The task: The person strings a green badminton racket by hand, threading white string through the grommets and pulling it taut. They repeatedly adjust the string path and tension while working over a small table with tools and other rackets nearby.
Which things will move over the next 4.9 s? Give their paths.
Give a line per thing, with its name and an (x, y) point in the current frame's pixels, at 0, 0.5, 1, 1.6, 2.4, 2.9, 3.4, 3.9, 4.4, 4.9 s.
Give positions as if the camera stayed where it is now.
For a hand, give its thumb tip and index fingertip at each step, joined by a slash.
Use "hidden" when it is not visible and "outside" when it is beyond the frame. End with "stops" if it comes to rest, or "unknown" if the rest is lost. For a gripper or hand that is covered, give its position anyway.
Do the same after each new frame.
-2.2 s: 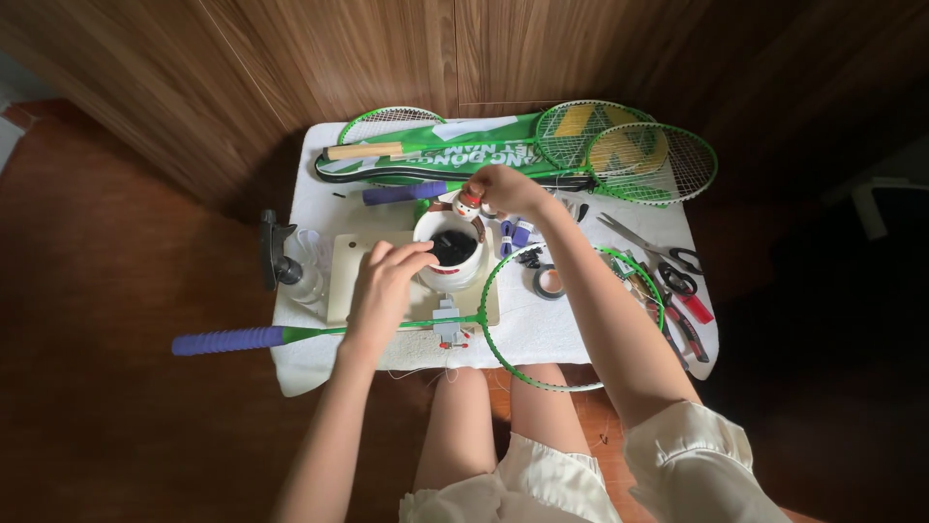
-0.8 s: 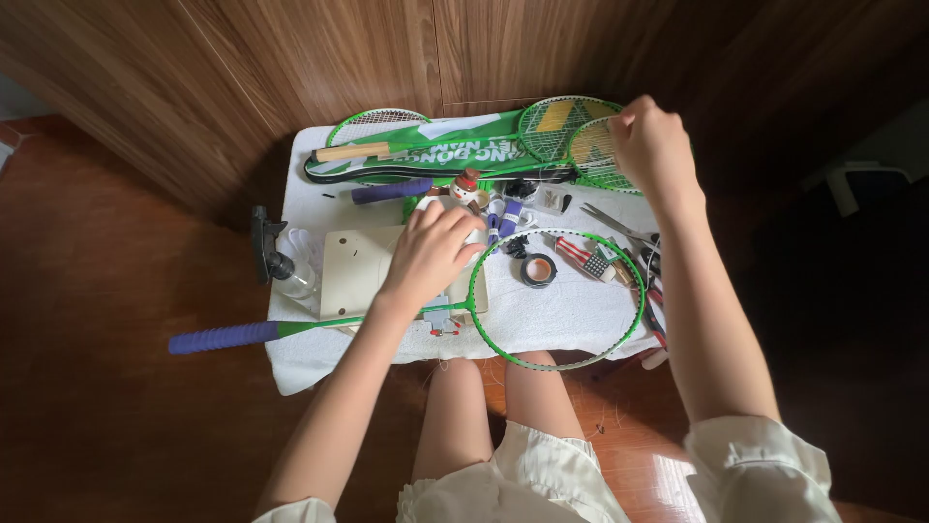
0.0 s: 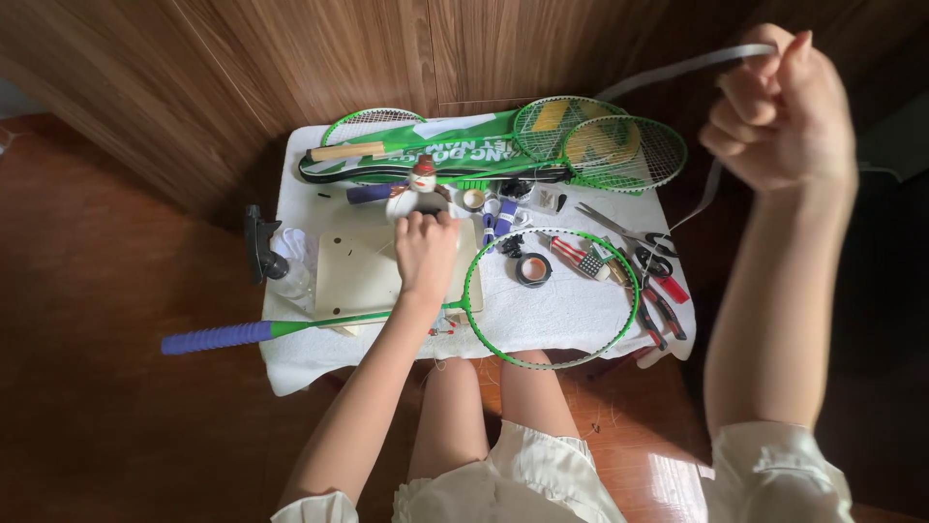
white snowman mug: (420, 215) (404, 224) (404, 224) (404, 224) (404, 224) (404, 224) (404, 224) (406, 221) (401, 233) (399, 230)
white racket string: (711, 60) (706, 196) (459, 326) (320, 419) (407, 400) (409, 387) (591, 279) (489, 193) (461, 195) (444, 244)
left hand: (456, 224)/(443, 231) (472, 308)/(465, 294) (459, 335)/(447, 327) (286, 400)/(280, 406) (234, 463)/(242, 451) (385, 431)/(391, 406) (438, 377)/(439, 369) (422, 265)/(416, 230) (405, 264)/(405, 255) (402, 262)/(401, 256)
right hand: (823, 33)/(781, 102) (734, 193)/(721, 201) (666, 325)/(697, 310) (661, 349)/(670, 315) (706, 250)/(690, 233) (633, 238)/(621, 232) (666, 257)/(666, 232) (499, 205)/(483, 188) (473, 206)/(467, 202) (442, 252)/(447, 245)

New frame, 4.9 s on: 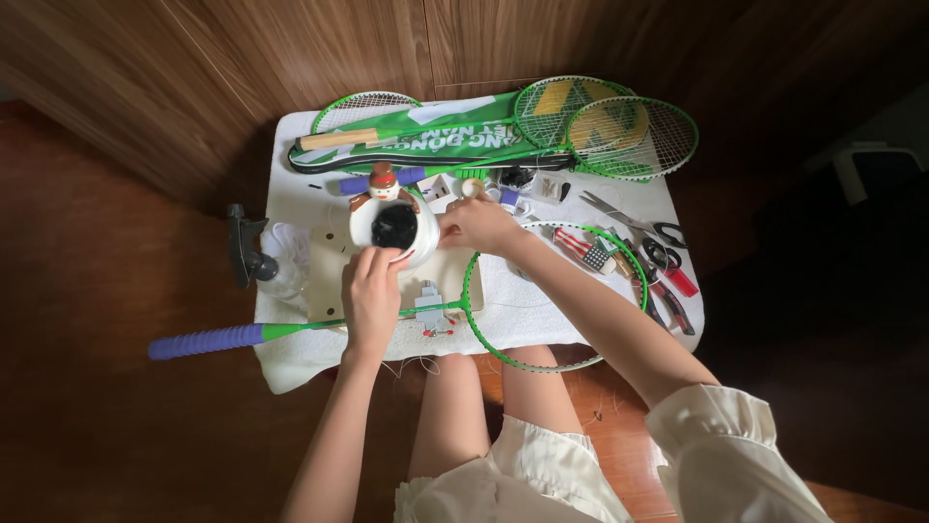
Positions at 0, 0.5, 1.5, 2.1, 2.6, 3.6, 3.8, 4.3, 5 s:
white racket string: (443, 240) (460, 224) (382, 399) (313, 433) (487, 430) (484, 345) (474, 338) (466, 317) (466, 315)
left hand: (398, 262)/(396, 256) (408, 254)/(397, 235) (355, 377)/(354, 380) (284, 425)/(276, 417) (465, 433)/(470, 426) (478, 345)/(462, 320) (468, 345)/(462, 330) (451, 327)/(444, 322) (454, 325)/(449, 322)
right hand: (441, 248)/(447, 240) (461, 235)/(463, 219) (631, 340)/(623, 323) (628, 337)/(628, 318) (507, 433)/(504, 417) (495, 353)/(493, 338) (488, 346)/(484, 336) (503, 319)/(504, 294) (502, 316)/(501, 296)

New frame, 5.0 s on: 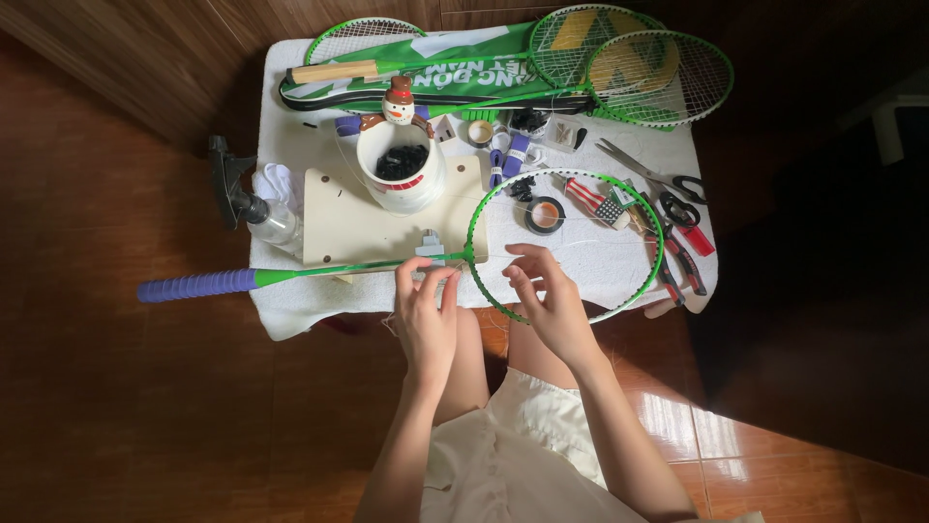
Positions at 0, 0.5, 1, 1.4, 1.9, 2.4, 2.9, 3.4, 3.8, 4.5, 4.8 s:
white racket string: (470, 270) (472, 264) (619, 267) (645, 243) (640, 240) (643, 241) (641, 243) (652, 243) (668, 242) (662, 256) (733, 273)
left hand: (458, 280)/(452, 276) (464, 279)/(464, 271) (606, 272)/(608, 266) (627, 244)/(620, 239) (624, 238)/(616, 237) (631, 240)/(621, 241) (622, 238)/(614, 236) (639, 241)/(629, 241) (645, 269)/(642, 240) (509, 305)/(529, 310) (508, 307)/(527, 318)
right hand: (509, 272)/(508, 250) (487, 268)/(488, 260) (631, 273)/(634, 270) (689, 271)/(689, 265) (687, 266)/(684, 260) (681, 265)/(677, 261) (682, 268)/(676, 264) (674, 263)/(669, 257) (707, 246)/(695, 247) (674, 257)/(669, 253) (752, 287)/(750, 282)

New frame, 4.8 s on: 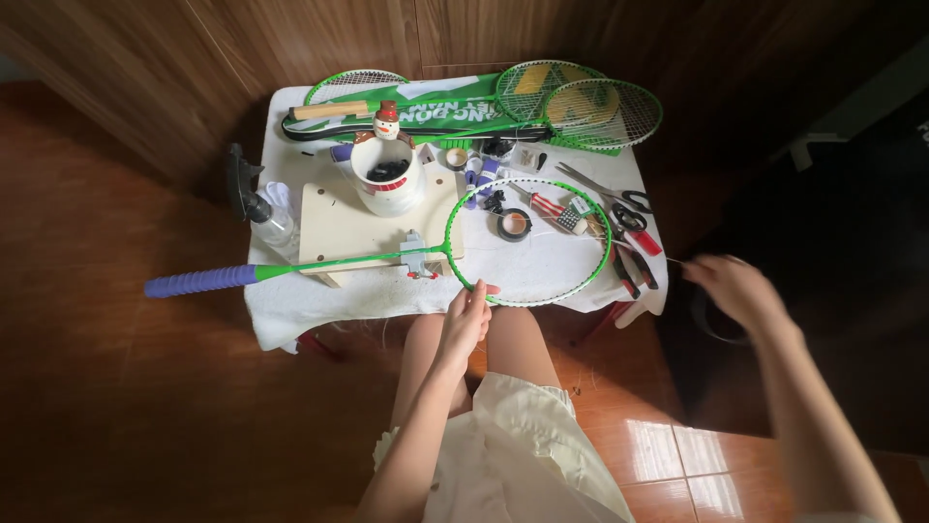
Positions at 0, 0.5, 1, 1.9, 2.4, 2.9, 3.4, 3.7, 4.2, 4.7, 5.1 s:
white racket string: (676, 261) (681, 316) (685, 272) (652, 341) (704, 328) (617, 243) (708, 286) (680, 278) (640, 316) (716, 253) (701, 266)
right hand: (692, 270)/(692, 269) (694, 251)/(689, 243) (699, 285)/(708, 284) (631, 255)/(637, 256) (751, 361)/(765, 357) (622, 246)/(623, 244) (760, 303)/(766, 312) (676, 250)/(682, 234) (645, 250)/(645, 255) (782, 264)/(782, 272) (759, 268)/(784, 251)

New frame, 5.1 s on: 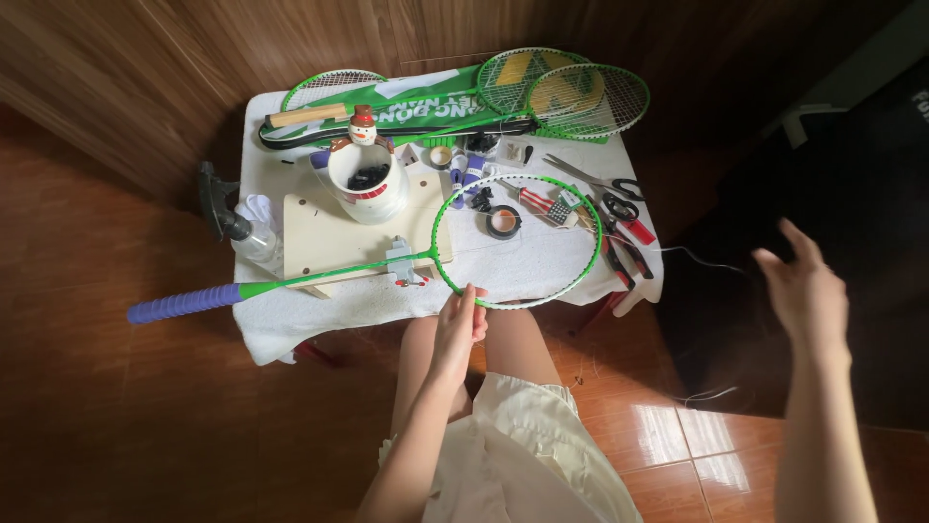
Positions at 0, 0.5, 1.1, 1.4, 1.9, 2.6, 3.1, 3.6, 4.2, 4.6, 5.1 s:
white racket string: (697, 260) (609, 242) (631, 245) (609, 238) (606, 238) (590, 235) (543, 245) (598, 262) (599, 260) (442, 262) (455, 332)
left hand: (469, 285)/(483, 297) (456, 281)/(477, 291) (460, 283)/(475, 294) (459, 298)/(472, 312) (450, 302)/(470, 313) (450, 300)/(469, 311) (457, 299)/(470, 308) (430, 304)/(446, 311) (436, 303)/(451, 310) (436, 275)/(446, 272) (162, 378)/(168, 371)
right hand: (756, 261)/(781, 241) (613, 248)/(619, 242) (640, 248)/(646, 248) (627, 255)/(628, 242) (614, 240)/(610, 243) (602, 237)/(600, 232) (547, 256)/(533, 253) (457, 264)/(452, 259) (462, 266)/(452, 259) (453, 267)/(443, 252) (529, 314)/(531, 300)

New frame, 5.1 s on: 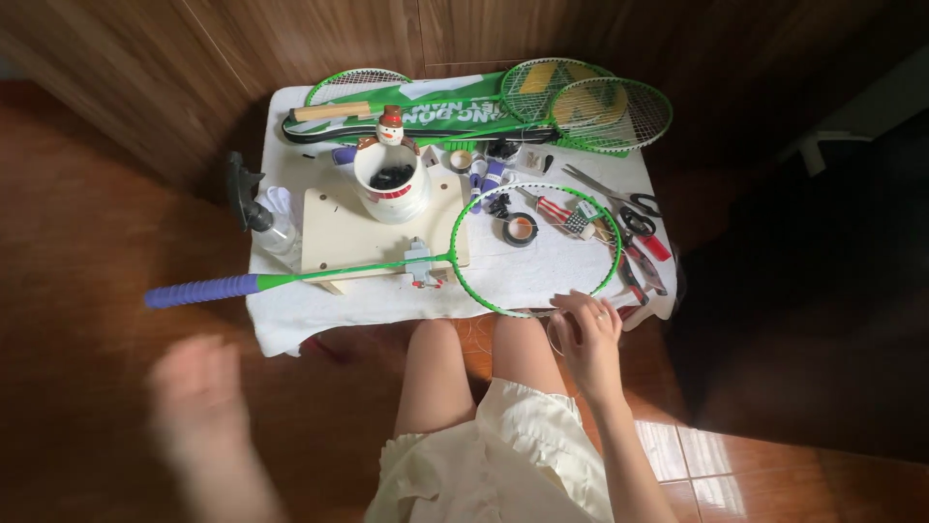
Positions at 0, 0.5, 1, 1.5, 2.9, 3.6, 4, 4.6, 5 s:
white racket string: (472, 331) (367, 397) (413, 352) (314, 377) (192, 384) (338, 376) (317, 315) (318, 320) (484, 330)
left hand: (184, 363)/(190, 356) (327, 324)/(321, 298) (403, 287)/(401, 282) (183, 357)/(175, 362) (158, 396)/(106, 384) (400, 294)/(399, 285) (246, 346)/(236, 346) (223, 362)/(216, 364) (409, 304)/(399, 287)
right hand: (551, 317)/(554, 303) (557, 317)/(554, 307) (560, 314)/(556, 304) (556, 316)/(552, 305) (553, 316)/(550, 303) (553, 315)/(552, 304) (554, 314)/(552, 301) (555, 314)/(551, 303) (610, 274)/(624, 256)

